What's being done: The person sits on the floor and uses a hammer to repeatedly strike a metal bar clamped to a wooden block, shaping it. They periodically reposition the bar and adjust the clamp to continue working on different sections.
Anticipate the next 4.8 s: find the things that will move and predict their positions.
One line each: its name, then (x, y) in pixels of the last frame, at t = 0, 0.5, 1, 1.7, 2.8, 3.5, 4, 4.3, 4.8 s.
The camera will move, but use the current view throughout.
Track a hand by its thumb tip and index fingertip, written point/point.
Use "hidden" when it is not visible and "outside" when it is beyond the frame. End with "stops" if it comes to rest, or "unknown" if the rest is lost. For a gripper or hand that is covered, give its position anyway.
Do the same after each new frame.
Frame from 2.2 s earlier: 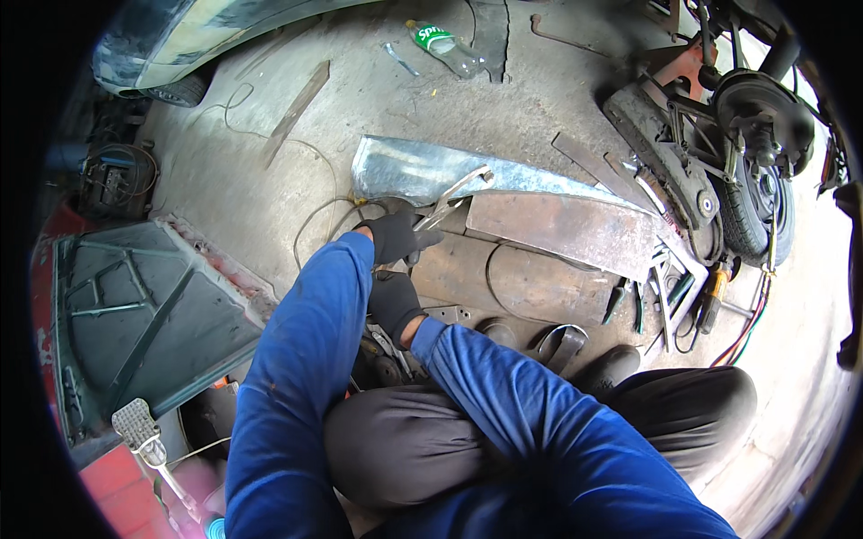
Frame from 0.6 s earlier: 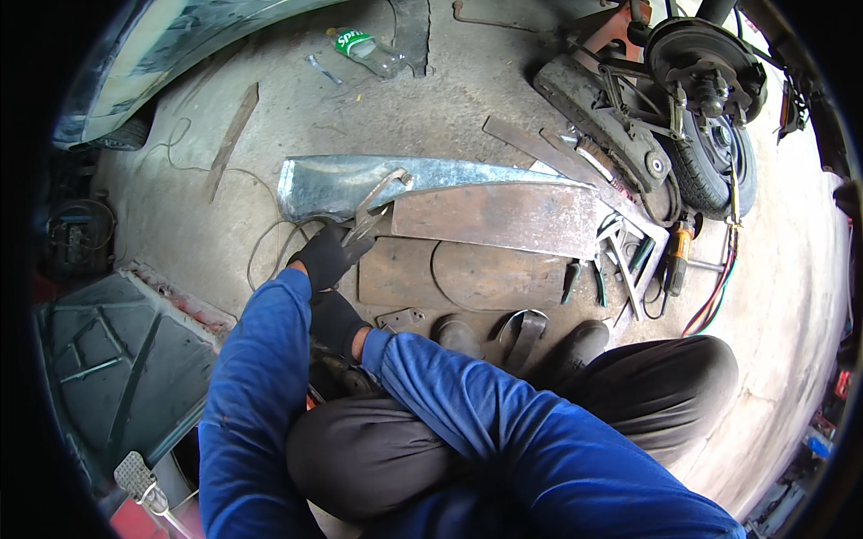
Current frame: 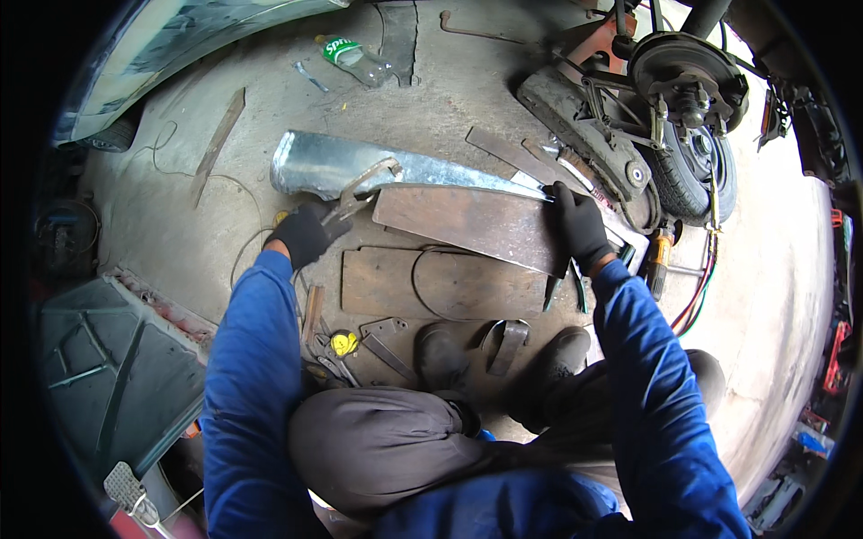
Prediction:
galvanized sheet and rusty plate clamped together: (429, 199) (363, 180) (355, 177) (356, 169) (356, 170) (339, 175) (342, 168) (332, 155) (315, 141)
thin black rubber belt loop: (446, 283) (446, 283) (446, 283) (449, 297) (541, 277) (533, 274) stops
left hand: (347, 224)/(328, 223) (285, 158)/(262, 141) (397, 187)/(385, 149) (402, 174)/(362, 144) (382, 173)/(331, 152) (328, 212)/(338, 215) (336, 157)/(303, 163) (368, 148)/(322, 139) (341, 157)/(329, 145)
right hand: (553, 183)/(550, 195) (467, 196)/(457, 215) (468, 268)/(483, 238) (490, 327)/(489, 315) (559, 263)/(566, 255) (418, 212)/(405, 227) (448, 221)/(454, 221) (632, 272)/(632, 256) (602, 397)/(606, 398)

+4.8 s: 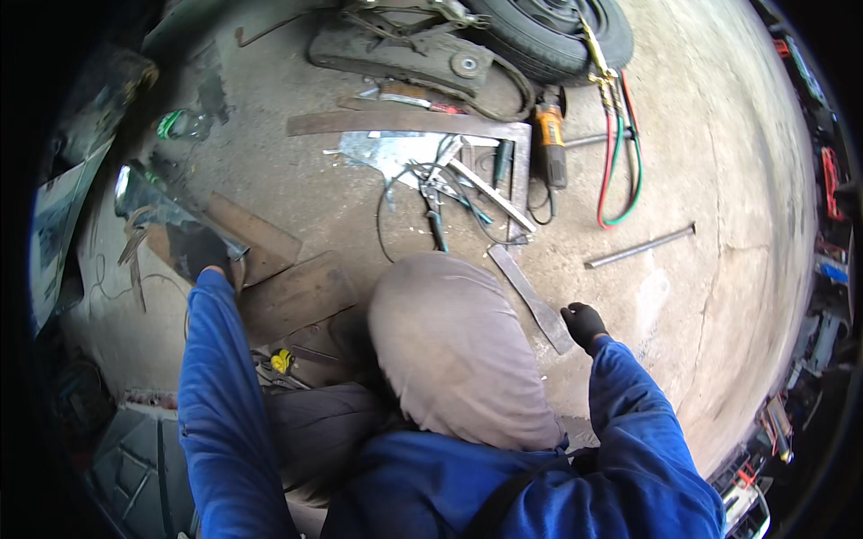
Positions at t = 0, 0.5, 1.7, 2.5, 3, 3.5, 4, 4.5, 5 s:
galvanized sheet and rusty plate clamped together: (173, 222) (172, 225) (175, 221) (173, 220) (172, 224) (172, 220) (166, 224) (172, 222) (184, 238)
long flat steel slapper bar: (530, 298) hidden (287, 204) (348, 267) (281, 268) (296, 212) (260, 276) (294, 260) (352, 246)
left hand: (196, 221)/(186, 216) (191, 224)/(177, 223) (204, 221)/(182, 224) (198, 215)/(185, 211) (192, 221)/(175, 216) (187, 218)/(175, 215) (187, 218)/(171, 219) (191, 211)/(173, 214) (168, 352)/(173, 333)
right hand: (561, 310)/(570, 307) (534, 288)/(540, 284) (310, 209)/(300, 174) (363, 293)/(369, 260) (292, 283)/(290, 246) (316, 259)/(313, 228) (306, 316)/(280, 273) (337, 296)/(314, 253) (415, 271)/(390, 237)

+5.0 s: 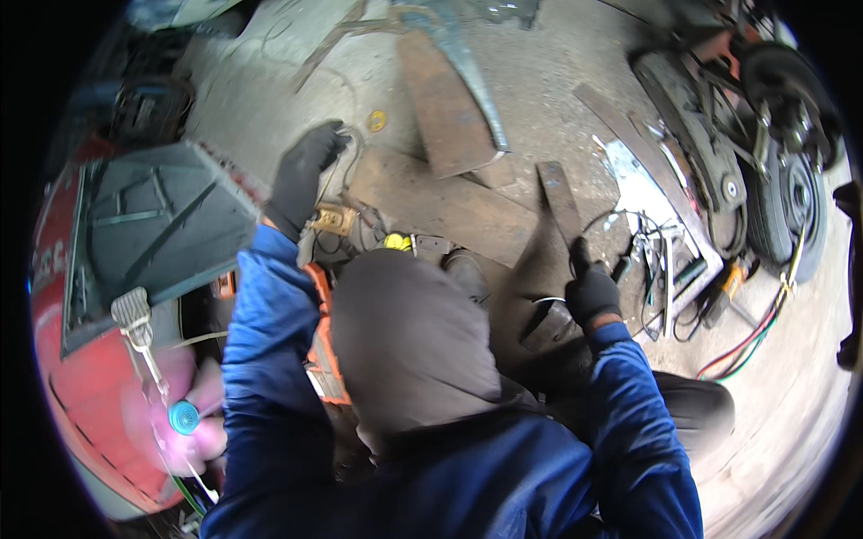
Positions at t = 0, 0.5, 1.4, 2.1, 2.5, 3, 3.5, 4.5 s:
long flat steel slapper bar: (568, 226) (579, 223) (585, 226) (581, 241) (575, 242) (568, 238) (573, 249) (573, 249)
steel locking pliers: hidden hidden hidden hidden hidden hidden (370, 263) (447, 138)
left hand: (327, 141)/(343, 131) (420, 290)/(416, 280) (408, 267)/(392, 265) (429, 299)/(422, 294) (433, 297)/(429, 294) (410, 288)/(411, 280) (339, 308)/(346, 297) (417, 150)/(399, 175)
right hand: (578, 285)/(583, 245) (594, 298)/(604, 264) (595, 309)/(612, 276) (584, 301)/(605, 274) (576, 291)/(595, 272) (566, 286)/(583, 274) (451, 266)/(460, 232) (430, 122)/(409, 119)

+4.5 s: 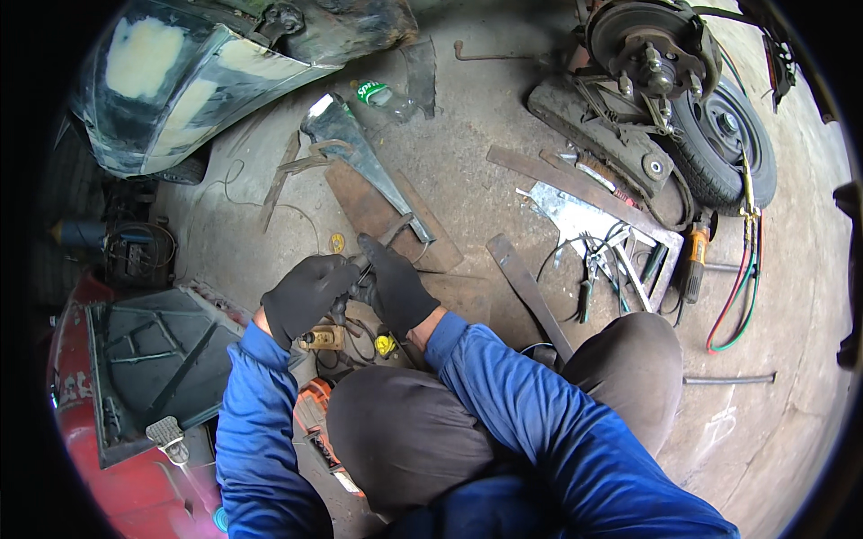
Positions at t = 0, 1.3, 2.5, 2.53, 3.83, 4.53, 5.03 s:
long flat steel slapper bar: (530, 296) (529, 294) (471, 293) (455, 285) (520, 259) (477, 228) (444, 237)
steel locking pliers: (379, 248) (372, 230) (376, 240) (372, 241) (373, 234) (365, 237) (367, 238)
left hand: (353, 267)/(349, 290) (351, 250)/(352, 246) (347, 257)/(348, 249) (348, 258)/(350, 249) (348, 255)/(347, 239) (341, 257)/(338, 244) (339, 262)/(338, 248)
right hand: (364, 239)/(350, 241) (545, 328)/(555, 302) (516, 257)/(506, 232) (495, 289)/(481, 260) (519, 238)/(515, 224) (467, 255)/(471, 222) (457, 276)/(456, 247)

